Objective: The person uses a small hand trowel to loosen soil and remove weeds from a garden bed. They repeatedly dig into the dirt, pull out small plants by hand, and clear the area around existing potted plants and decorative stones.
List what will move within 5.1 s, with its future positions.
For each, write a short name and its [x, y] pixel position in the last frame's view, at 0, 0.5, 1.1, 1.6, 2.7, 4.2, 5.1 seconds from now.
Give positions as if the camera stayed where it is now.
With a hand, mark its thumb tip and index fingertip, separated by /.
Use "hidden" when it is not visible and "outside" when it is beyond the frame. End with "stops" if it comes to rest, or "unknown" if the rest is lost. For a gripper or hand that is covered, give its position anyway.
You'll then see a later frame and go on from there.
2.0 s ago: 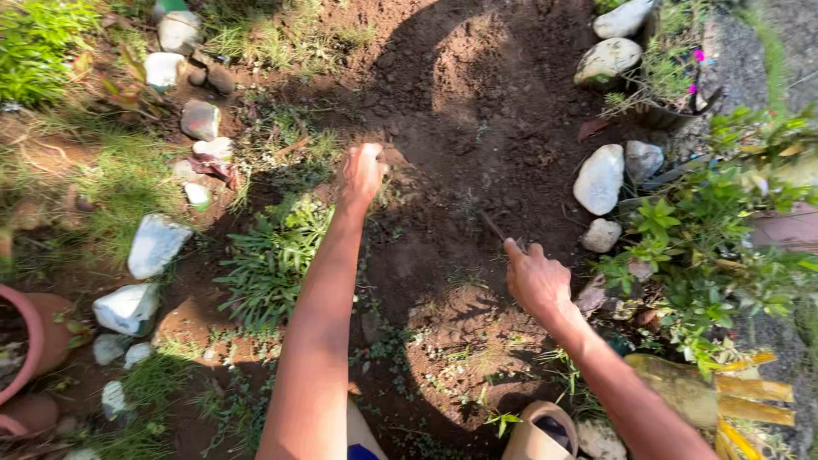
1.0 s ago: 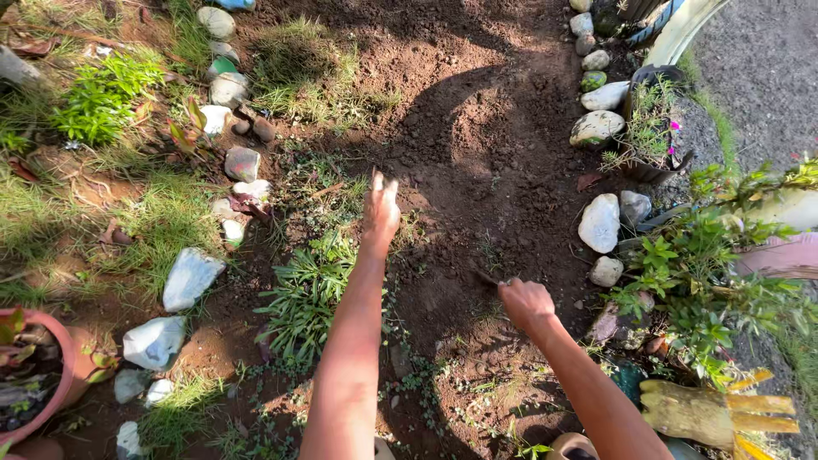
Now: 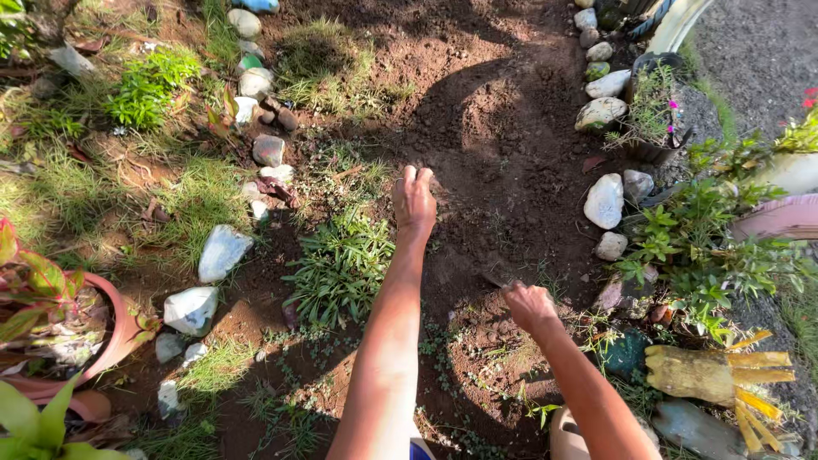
small hand trowel: [498, 282] [555, 249] [630, 282] [621, 284] [581, 273] [566, 266] [559, 273]
left hand: [419, 189]/[426, 174] [456, 226]/[459, 213] [572, 287]/[577, 282] [568, 274]/[567, 270] [539, 272]/[541, 272] [532, 259]/[539, 242] [524, 222]/[524, 222]
right hand: [521, 306]/[510, 292] [567, 269]/[567, 250] [643, 298]/[647, 284] [634, 301]/[634, 284] [587, 288]/[593, 274] [578, 285]/[580, 273] [567, 293]/[574, 275]

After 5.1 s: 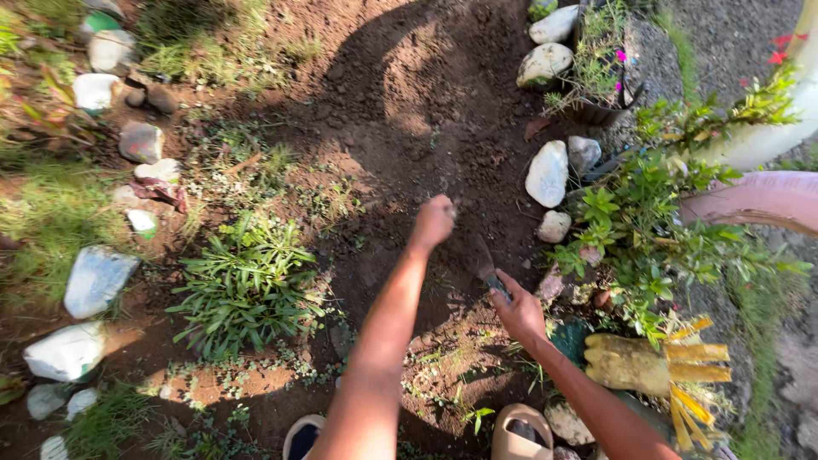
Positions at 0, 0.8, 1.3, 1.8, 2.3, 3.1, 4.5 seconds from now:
small hand trowel: [486, 268] [480, 270] [481, 268] [493, 234] [459, 252] [444, 238] [448, 227]
small bunch of weed sprigs: hidden [427, 215] [417, 210] [422, 225] [422, 223] [411, 218] [383, 176]
left hand: [452, 209]/[452, 208] [438, 241]/[443, 239] [416, 223]/[423, 223] [419, 216]/[420, 223] [423, 224]/[422, 225] [415, 208]/[408, 206] [379, 181]/[373, 177]
right hand: [493, 291]/[501, 269] [492, 297]/[498, 279] [488, 290]/[498, 272] [496, 257]/[509, 238] [464, 274]/[470, 257] [451, 259]/[460, 241] [449, 252]/[460, 228]

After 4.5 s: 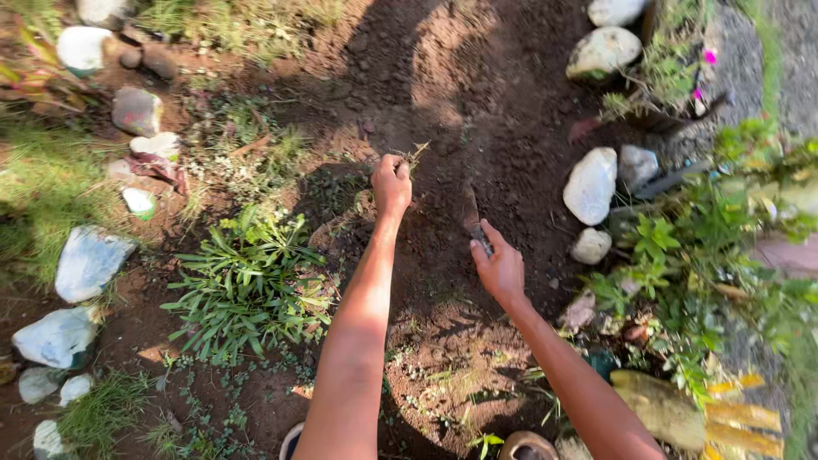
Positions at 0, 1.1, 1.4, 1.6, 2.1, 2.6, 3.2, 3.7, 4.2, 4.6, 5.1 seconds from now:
small hand trowel: [474, 220] [387, 280] [370, 304] [376, 300] [420, 274] [418, 257] hidden hidden [396, 236] [404, 236] [422, 238]
clump of small-leaved weeds: hidden hidden hidden hidden [343, 260] [339, 251] [288, 217] [253, 125] [315, 236] [269, 103] [289, 176]
left hand: [405, 164]/[399, 159] [350, 229]/[354, 225] [293, 229]/[291, 229] [324, 258]/[326, 247] [344, 284]/[350, 279] [318, 244]/[331, 239] [272, 223]/[269, 217] [224, 147]/[225, 127] [292, 232]/[289, 230] [260, 74]/[269, 100] [392, 306]/[382, 291]
right hand: [474, 246]/[487, 222] [408, 308]/[408, 285] [406, 326]/[393, 311] [411, 332]/[390, 300] [441, 306]/[443, 289] [443, 286]/[430, 261] [415, 243]/[418, 241] [408, 244]/[409, 238] [415, 235]/[422, 237] [429, 232]/[437, 239] [443, 232]/[446, 229]

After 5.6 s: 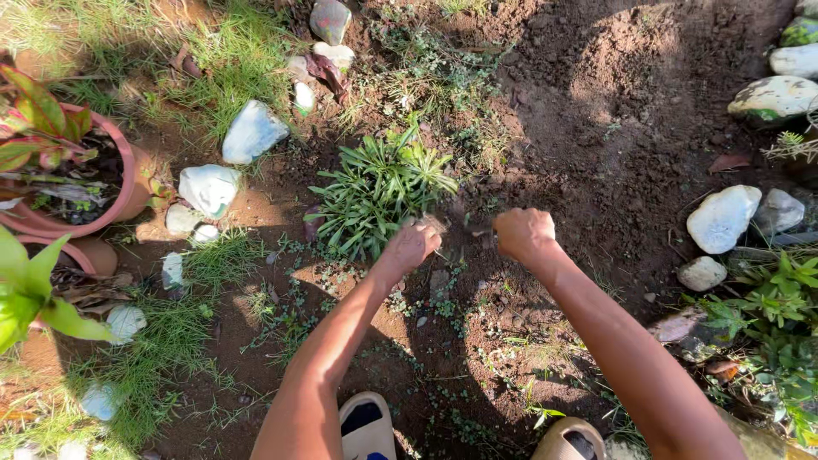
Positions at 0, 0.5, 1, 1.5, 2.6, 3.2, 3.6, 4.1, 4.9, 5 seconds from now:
small hand trowel: [483, 231] [472, 253] [476, 245] [486, 244] [481, 245] [469, 292] [456, 287] [398, 263] stops
left hand: [430, 241]/[439, 234] [407, 289]/[418, 288] [402, 276]/[415, 264] [445, 266]/[443, 260] [413, 282]/[433, 280] [431, 259]/[435, 262] [432, 267]/[430, 265] [365, 149]/[382, 154] [369, 242]/[363, 237] [361, 232]/[359, 229]
right hand: [509, 236]/[506, 234] [491, 266]/[485, 247] [497, 257]/[490, 241] [509, 265]/[509, 261] [507, 255]/[506, 258] [497, 312]/[491, 301] [474, 304]/[480, 291] [404, 275]/[402, 248] [423, 276]/[414, 254] [412, 273]/[406, 249]

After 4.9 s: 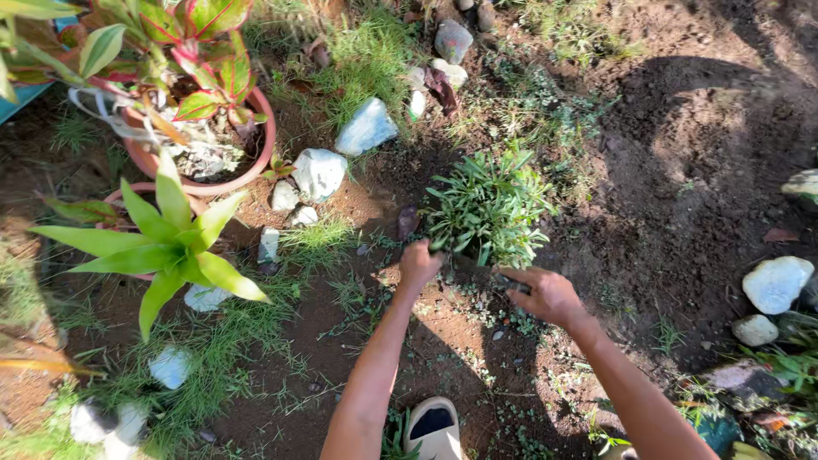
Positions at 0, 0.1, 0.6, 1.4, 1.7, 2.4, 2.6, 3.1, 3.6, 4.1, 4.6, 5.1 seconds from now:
small hand trowel: [483, 272] [481, 271] [482, 244] [467, 254] [476, 245] [476, 258] [471, 268] [469, 275] [475, 274] [492, 268] [471, 282] [440, 275]
left hand: [441, 254]/[433, 249] [435, 244]/[431, 241] [413, 224]/[419, 216] [419, 215]/[416, 214] [410, 220]/[414, 216] [446, 200]/[447, 195] [450, 194]/[453, 191] [443, 205]/[446, 199] [442, 215]/[447, 198] [439, 110]/[431, 112] [416, 234]/[403, 221] [370, 241]/[373, 240]
right hand: [511, 291]/[501, 269] [495, 288]/[490, 264] [476, 251]/[482, 228] [459, 257]/[467, 236] [473, 253]/[478, 238] [469, 263]/[483, 242] [466, 274]/[481, 258] [466, 284]/[472, 263] [475, 284]/[481, 260] [492, 281]/[499, 258] [472, 300]/[480, 273] [450, 301]/[451, 280]

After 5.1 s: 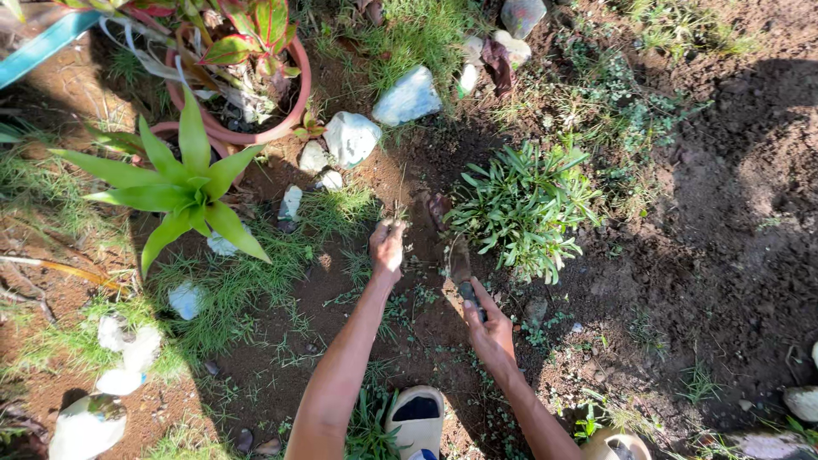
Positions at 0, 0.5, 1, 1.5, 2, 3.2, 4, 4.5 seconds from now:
small hand trowel: [463, 275] [434, 263] [441, 253] [410, 230] [438, 236] [388, 295] [366, 282] [431, 242]
thin dry weed stalk: [399, 215] [400, 209] [402, 204] [389, 196] [406, 212] [364, 261] [349, 254] [357, 157]
left hand: [399, 223]/[403, 223] [337, 163]/[343, 162] [402, 215]/[397, 203] [378, 199]/[381, 199] [384, 223]/[402, 210] [348, 277]/[355, 258] [341, 266]/[344, 265] [353, 167]/[346, 153]
right hand: [467, 305]/[473, 282] [438, 294]/[446, 269] [448, 287]/[455, 262] [416, 261]/[429, 242] [445, 267]/[455, 241] [401, 320]/[403, 293] [380, 311]/[377, 283] [433, 274]/[449, 246]

